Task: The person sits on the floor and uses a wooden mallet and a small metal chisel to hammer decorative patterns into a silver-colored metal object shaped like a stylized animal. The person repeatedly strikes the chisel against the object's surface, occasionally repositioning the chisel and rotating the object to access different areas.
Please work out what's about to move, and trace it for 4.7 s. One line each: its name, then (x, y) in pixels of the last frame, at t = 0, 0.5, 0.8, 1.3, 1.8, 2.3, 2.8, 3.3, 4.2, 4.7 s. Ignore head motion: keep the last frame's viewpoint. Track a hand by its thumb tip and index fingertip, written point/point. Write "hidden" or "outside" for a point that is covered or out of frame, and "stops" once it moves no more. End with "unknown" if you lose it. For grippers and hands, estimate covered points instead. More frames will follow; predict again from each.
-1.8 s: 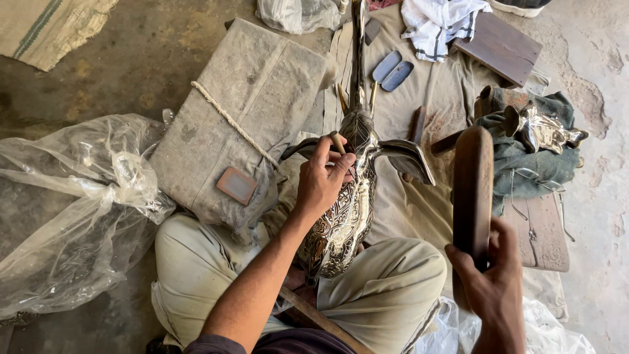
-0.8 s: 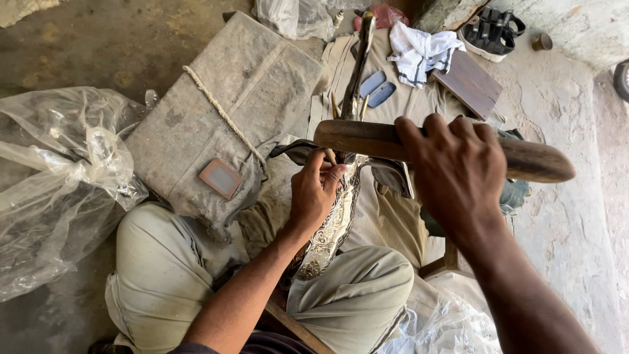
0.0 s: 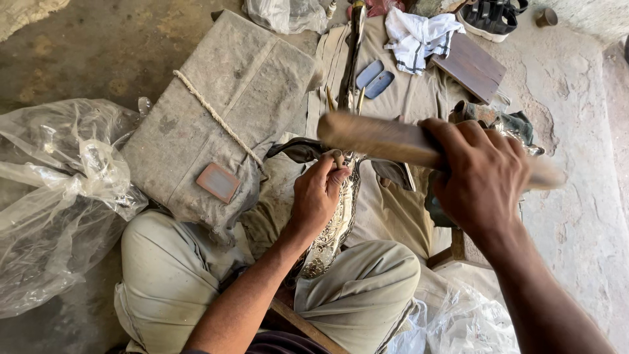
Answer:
flat wooden mallet: (440, 150) (443, 152) (446, 150) (451, 152) (452, 152) (450, 164) (448, 170) (453, 172) (460, 167) (469, 171)
small metal chisel: (339, 162) (344, 163) (347, 162) (354, 162) (353, 160) (359, 161) (358, 165) (352, 166) (355, 169) (360, 171)
left hand: (348, 169)/(343, 163) (354, 170)/(347, 158) (355, 171)/(349, 161) (361, 172)/(352, 160) (360, 171)/(353, 158) (364, 174)/(358, 154) (363, 177)/(357, 163) (363, 175)/(352, 167) (362, 179)/(356, 164) (365, 180)/(358, 167)
right hand: (438, 150)/(432, 127) (450, 160)/(445, 136) (453, 162)/(450, 140) (451, 165)/(452, 147) (451, 165)/(454, 149) (452, 173)/(454, 149) (454, 177)/(454, 154) (454, 171)/(455, 154) (451, 176)/(453, 156) (446, 181)/(455, 167)

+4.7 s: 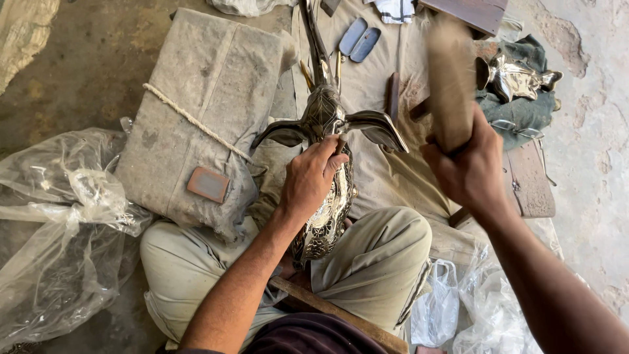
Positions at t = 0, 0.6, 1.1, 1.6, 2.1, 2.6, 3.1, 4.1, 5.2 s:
flat wooden mallet: (454, 123) (431, 138) (434, 134) (435, 137) (429, 138) (443, 132) (439, 138) (445, 125) (438, 145)
small metal chisel: (340, 148) (342, 148) (348, 146) (349, 145) (347, 145) (354, 141) (354, 147) (351, 146) (351, 154)
left hand: (345, 156)/(338, 143) (349, 158)/(343, 145) (353, 158)/(348, 143) (354, 158)/(351, 141) (352, 158)/(347, 146) (357, 154)/(351, 144) (354, 155)/(353, 146) (353, 159)/(349, 151) (355, 166)/(348, 157)
right hand: (431, 139)/(438, 121) (431, 145)/(433, 127) (436, 145)/(438, 129) (441, 150)/(441, 134) (430, 153)/(438, 132) (426, 161)/(451, 135) (425, 165)/(445, 142) (432, 153)/(447, 128) (431, 147)/(438, 129)

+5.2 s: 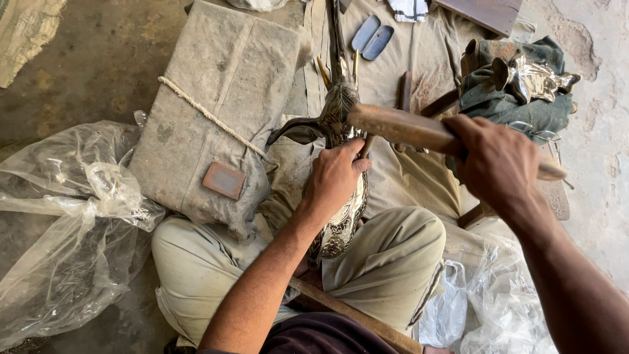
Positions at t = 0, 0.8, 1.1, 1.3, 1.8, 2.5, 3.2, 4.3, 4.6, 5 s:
flat wooden mallet: (455, 142) (461, 139) (466, 128) (456, 141) (450, 140) (448, 145) (435, 159) (436, 271) (434, 265) (434, 283)
small metal chisel: (366, 148) (373, 149) (371, 148) (369, 149) (371, 152) (371, 154) (374, 152) (251, 231) (267, 260) (299, 275)
left hand: (369, 161)/(363, 151) (374, 157)/(371, 151) (374, 160)/(367, 154) (373, 163)/(366, 156) (374, 166)/(366, 158) (373, 164)/(367, 159) (371, 163)/(371, 157) (261, 233)/(255, 229) (276, 266)/(270, 261) (307, 284)/(297, 275)
right hand: (448, 143)/(455, 125) (450, 162)/(457, 135) (445, 160)/(453, 136) (441, 165)/(453, 145) (435, 169)/(444, 145) (432, 175)/(437, 156) (431, 176)/(440, 154) (413, 268)/(424, 268) (411, 269)/(423, 270) (409, 283)/(422, 281)

